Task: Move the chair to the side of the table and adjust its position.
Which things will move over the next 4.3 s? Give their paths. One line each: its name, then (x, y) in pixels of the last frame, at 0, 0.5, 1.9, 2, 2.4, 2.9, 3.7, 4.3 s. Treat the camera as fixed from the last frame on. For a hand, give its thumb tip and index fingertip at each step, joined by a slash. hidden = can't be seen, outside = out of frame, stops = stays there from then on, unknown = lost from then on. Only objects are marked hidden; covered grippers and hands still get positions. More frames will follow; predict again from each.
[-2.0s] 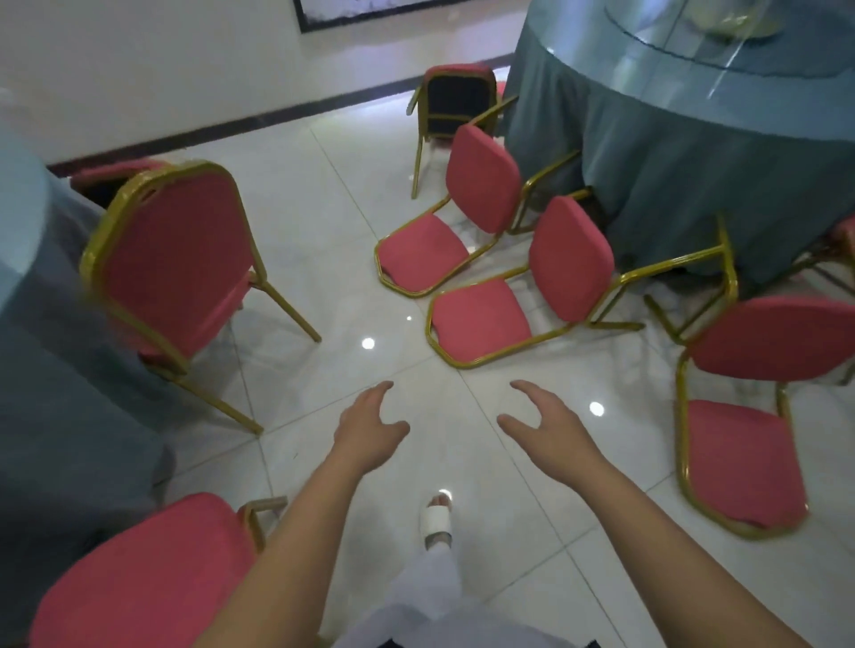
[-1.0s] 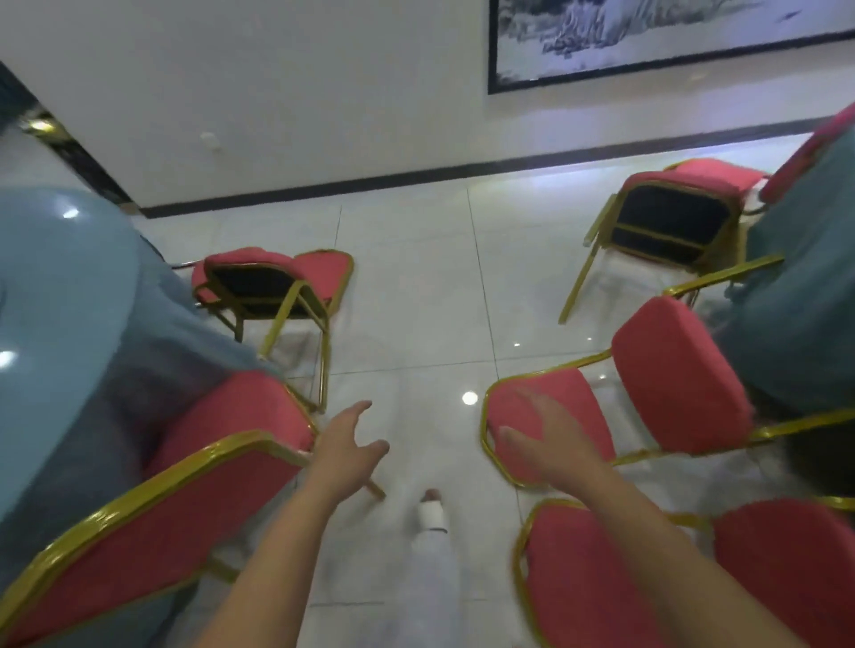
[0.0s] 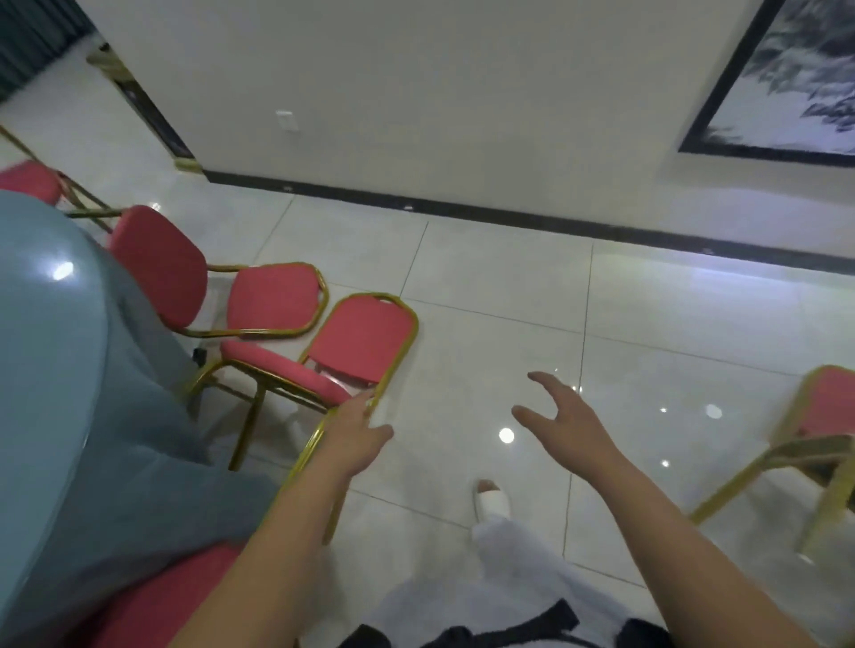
red chair with gold frame: (321, 367) (321, 367) (321, 367) (321, 367) (321, 367) (339, 391) (328, 317) (332, 316)
left hand: (392, 427)/(380, 392) (346, 266)/(329, 256) (404, 218)/(408, 242) (403, 230)/(407, 254) (395, 286)/(401, 311) (397, 330)/(400, 349) (388, 225)/(403, 250) (382, 202)/(393, 223)
right hand: (515, 407)/(527, 372) (399, 187)/(396, 167) (323, 169)/(300, 182) (329, 183)/(309, 198) (348, 259)/(325, 272) (351, 312)/(330, 323) (330, 204)/(323, 217) (332, 177)/(329, 180)

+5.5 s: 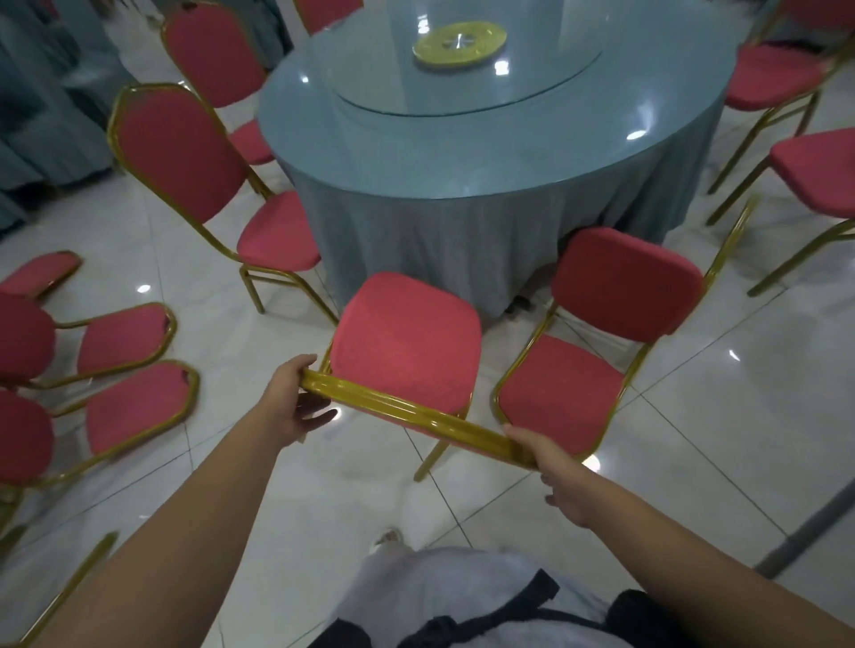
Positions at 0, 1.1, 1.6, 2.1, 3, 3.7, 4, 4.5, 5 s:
red chair with gold frame: (405, 371) (341, 365) stops
red chair with gold frame: (594, 337) (594, 337) (594, 337) (594, 337) (567, 380) (621, 346) (639, 365) (605, 336) (586, 316)
left hand: (322, 360)/(320, 376) (367, 362)/(374, 318) (466, 409)/(473, 370) (492, 396)/(484, 369) (510, 395)/(499, 390) (502, 384)/(513, 373) (534, 407)/(541, 416) (543, 362)/(537, 393) (578, 310)/(583, 313)
right hand: (500, 423)/(508, 432) (404, 407)/(437, 383) (576, 464)/(612, 444) (612, 451)/(633, 434) (587, 432)/(601, 436) (680, 488)/(690, 496) (777, 463)/(789, 465) (783, 302)/(781, 297) (766, 281)/(768, 280)

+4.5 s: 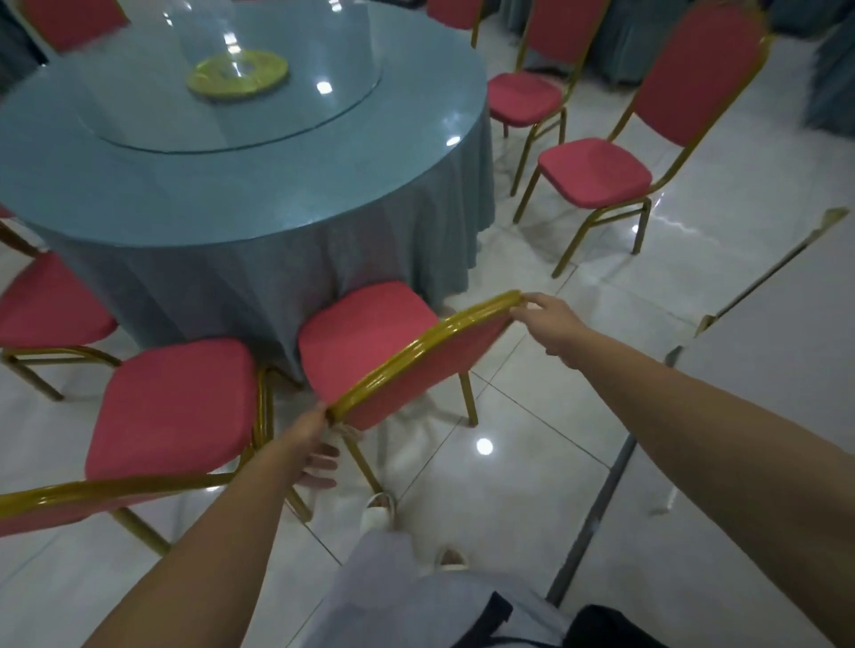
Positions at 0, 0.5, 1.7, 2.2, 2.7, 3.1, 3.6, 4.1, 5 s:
red chair with gold frame: (167, 441) (167, 441) (167, 441) (167, 441) (167, 441) (167, 441) (167, 441) (159, 450) (136, 453)
red chair with gold frame: (394, 361) (386, 347) (415, 348) (426, 300) (421, 292) (410, 307) stops
left hand: (336, 403)/(339, 435) (359, 344)/(367, 344) (409, 381)/(418, 360) (433, 314)/(437, 308) (434, 305)/(415, 284) (257, 351)/(227, 322) outside outside outside
right hand: (510, 305)/(514, 298) (496, 290)/(503, 286) (520, 309)/(504, 317) (526, 248)/(520, 254) (497, 247)/(483, 220) (319, 318)/(291, 293) outside outside outside

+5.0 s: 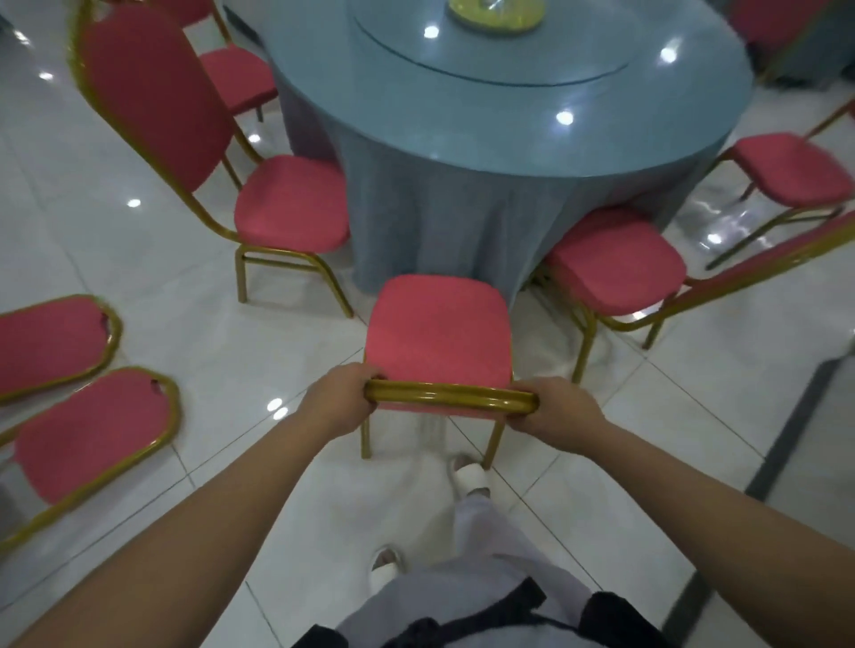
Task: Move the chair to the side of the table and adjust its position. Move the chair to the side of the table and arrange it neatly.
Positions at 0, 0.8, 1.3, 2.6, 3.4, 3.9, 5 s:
red chair with gold frame: (438, 358) (454, 288) (452, 275) (478, 303) stops
red chair with gold frame: (795, 174) (795, 174) (795, 174) (795, 174) (795, 174) (795, 174) outside
left hand: (375, 396)/(388, 388) (402, 276)/(413, 274) (395, 259)/(403, 256) outside outside outside outside
right hand: (502, 418)/(502, 405) (518, 283)/(531, 279) (518, 264)/(525, 261) outside outside outside outside

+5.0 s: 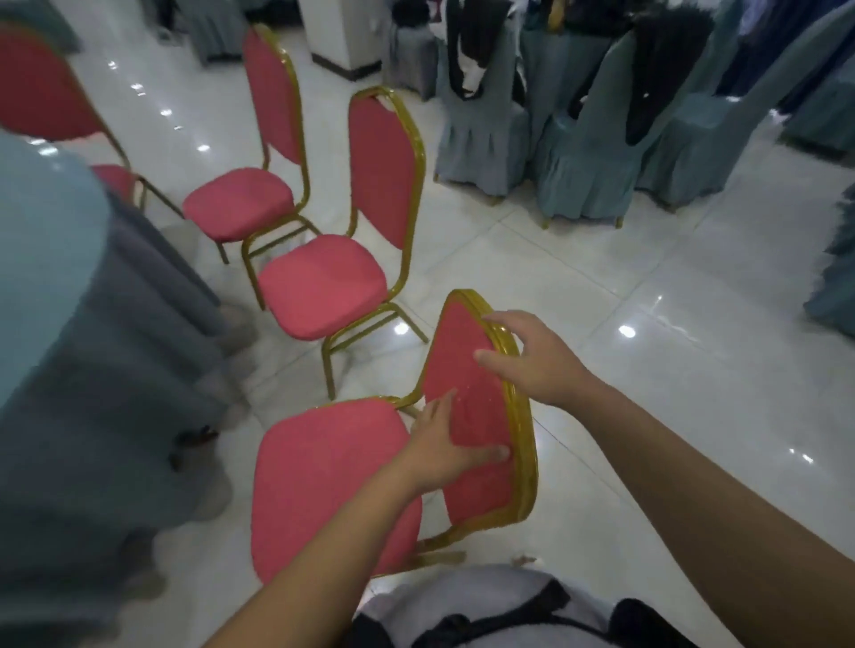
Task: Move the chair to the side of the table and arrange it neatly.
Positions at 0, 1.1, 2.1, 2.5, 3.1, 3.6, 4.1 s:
red chair with gold frame: (394, 461) (297, 508) (179, 573) (125, 561) stops
left hand: (511, 447)/(458, 386) outside/(320, 597) outside outside outside outside (311, 391)/(266, 353)
right hand: (474, 350)/(481, 312) (318, 568)/(298, 479) (120, 639)/(144, 613) (48, 600)/(54, 594) (82, 575)/(73, 587) (179, 582)/(181, 513) (343, 352)/(341, 309)

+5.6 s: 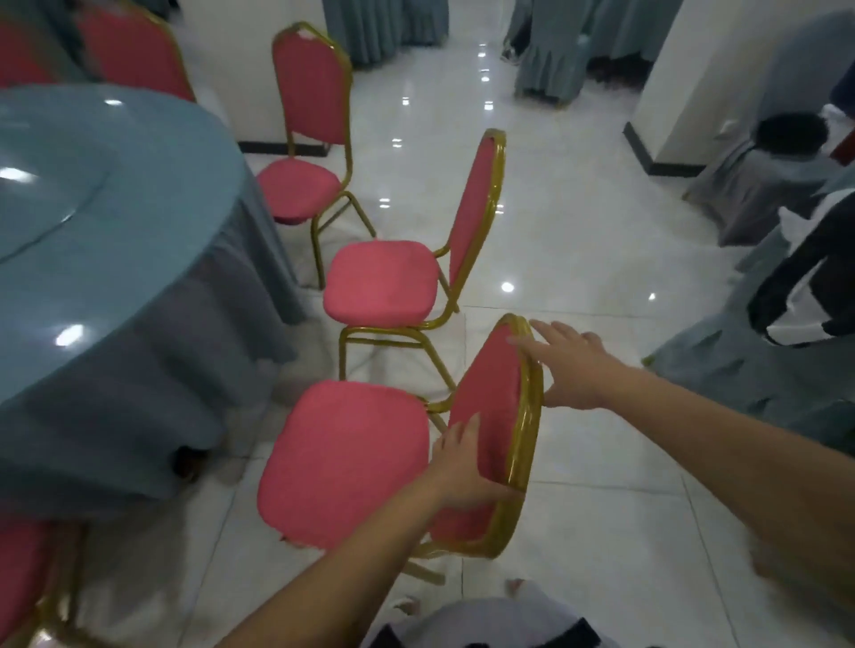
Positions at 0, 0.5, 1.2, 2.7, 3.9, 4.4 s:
red chair with gold frame: (401, 454) (385, 456) (256, 459) (193, 476) stops
left hand: (522, 495)/(477, 408) (490, 530)/(480, 465) (157, 590)/(169, 581) (442, 335)/(415, 302) (482, 145)/(455, 146) (509, 185)/(484, 186)
right hand: (531, 399)/(509, 333) (501, 412)/(468, 383) (259, 466)/(255, 461) (484, 296)/(473, 259) (504, 153)/(476, 140) (494, 153)/(473, 150)

